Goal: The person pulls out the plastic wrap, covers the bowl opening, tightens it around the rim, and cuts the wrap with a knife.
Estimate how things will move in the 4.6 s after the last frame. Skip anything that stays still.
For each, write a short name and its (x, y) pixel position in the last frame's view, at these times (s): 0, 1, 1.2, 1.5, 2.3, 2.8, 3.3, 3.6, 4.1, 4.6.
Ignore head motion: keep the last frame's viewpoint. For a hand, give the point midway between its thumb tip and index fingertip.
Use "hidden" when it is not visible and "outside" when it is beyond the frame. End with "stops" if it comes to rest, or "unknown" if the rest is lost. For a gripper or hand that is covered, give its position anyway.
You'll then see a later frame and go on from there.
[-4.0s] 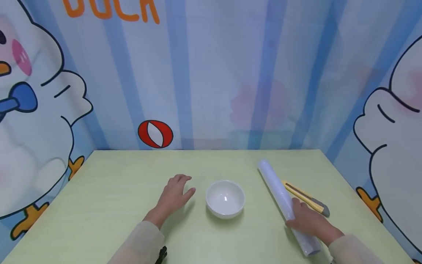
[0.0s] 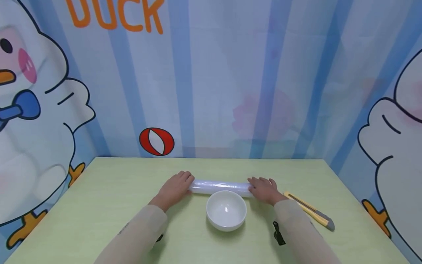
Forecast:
right hand: (245, 179) (260, 182) (260, 181) (260, 179) (239, 181) (233, 179) stops

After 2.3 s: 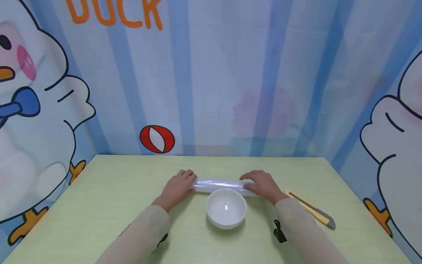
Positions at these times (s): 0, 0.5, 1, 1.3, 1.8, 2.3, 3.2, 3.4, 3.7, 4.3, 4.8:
left hand: (196, 181) (196, 181) (199, 182) (198, 182) (197, 180) (192, 185) (191, 181) (193, 179) (188, 178) (188, 184) (191, 173)

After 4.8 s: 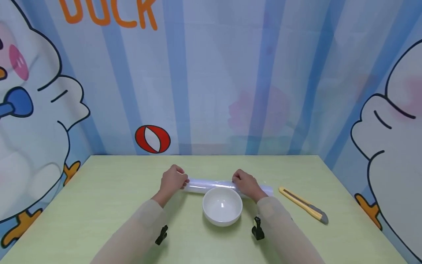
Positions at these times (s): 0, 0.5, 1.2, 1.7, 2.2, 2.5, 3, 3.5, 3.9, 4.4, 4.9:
left hand: (188, 172) (191, 175) (192, 166) (192, 163) (192, 163) (189, 162) (188, 159) (186, 156) (186, 153) (187, 151) (187, 150)
right hand: (231, 175) (232, 175) (237, 180) (245, 181) (251, 177) (249, 170) (249, 167) (249, 164) (249, 162) stops

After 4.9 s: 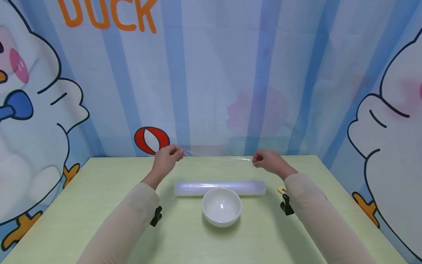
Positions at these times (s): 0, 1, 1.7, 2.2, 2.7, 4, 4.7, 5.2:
left hand: (186, 150) (185, 143) (185, 135) (182, 134) (180, 137) (175, 206) (184, 222) (186, 219)
right hand: (249, 161) (254, 155) (257, 148) (256, 143) (256, 143) (263, 203) (260, 218) (256, 220)

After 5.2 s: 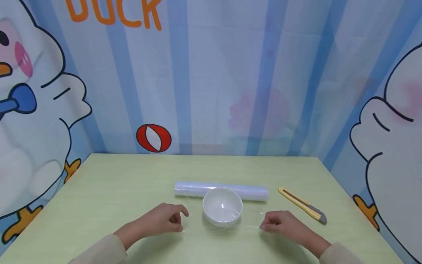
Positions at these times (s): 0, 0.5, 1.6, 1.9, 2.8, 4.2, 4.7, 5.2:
right hand: (257, 220) (254, 221) (243, 204) (240, 202) (235, 205) (231, 206) (242, 198) (252, 182)

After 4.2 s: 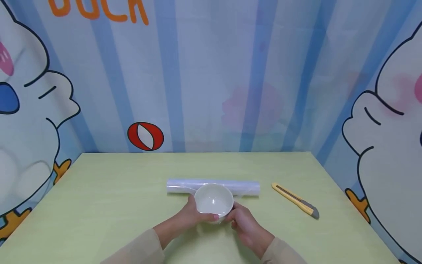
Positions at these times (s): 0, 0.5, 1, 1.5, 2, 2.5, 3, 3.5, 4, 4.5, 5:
roll of plastic wrap: (213, 183) (213, 183) (213, 182) (214, 182) (219, 184) (226, 187) (231, 191) (236, 197) (239, 203) (239, 209) (239, 207)
left hand: (208, 198) (203, 198) (207, 199) (206, 199) (207, 195) (205, 192) (202, 188) (202, 188) (207, 188) (210, 191) (209, 190)
right hand: (224, 203) (236, 195) (245, 179) (242, 184) (247, 193) (250, 203) (251, 212) (251, 225) (242, 234) (237, 242) (246, 196)

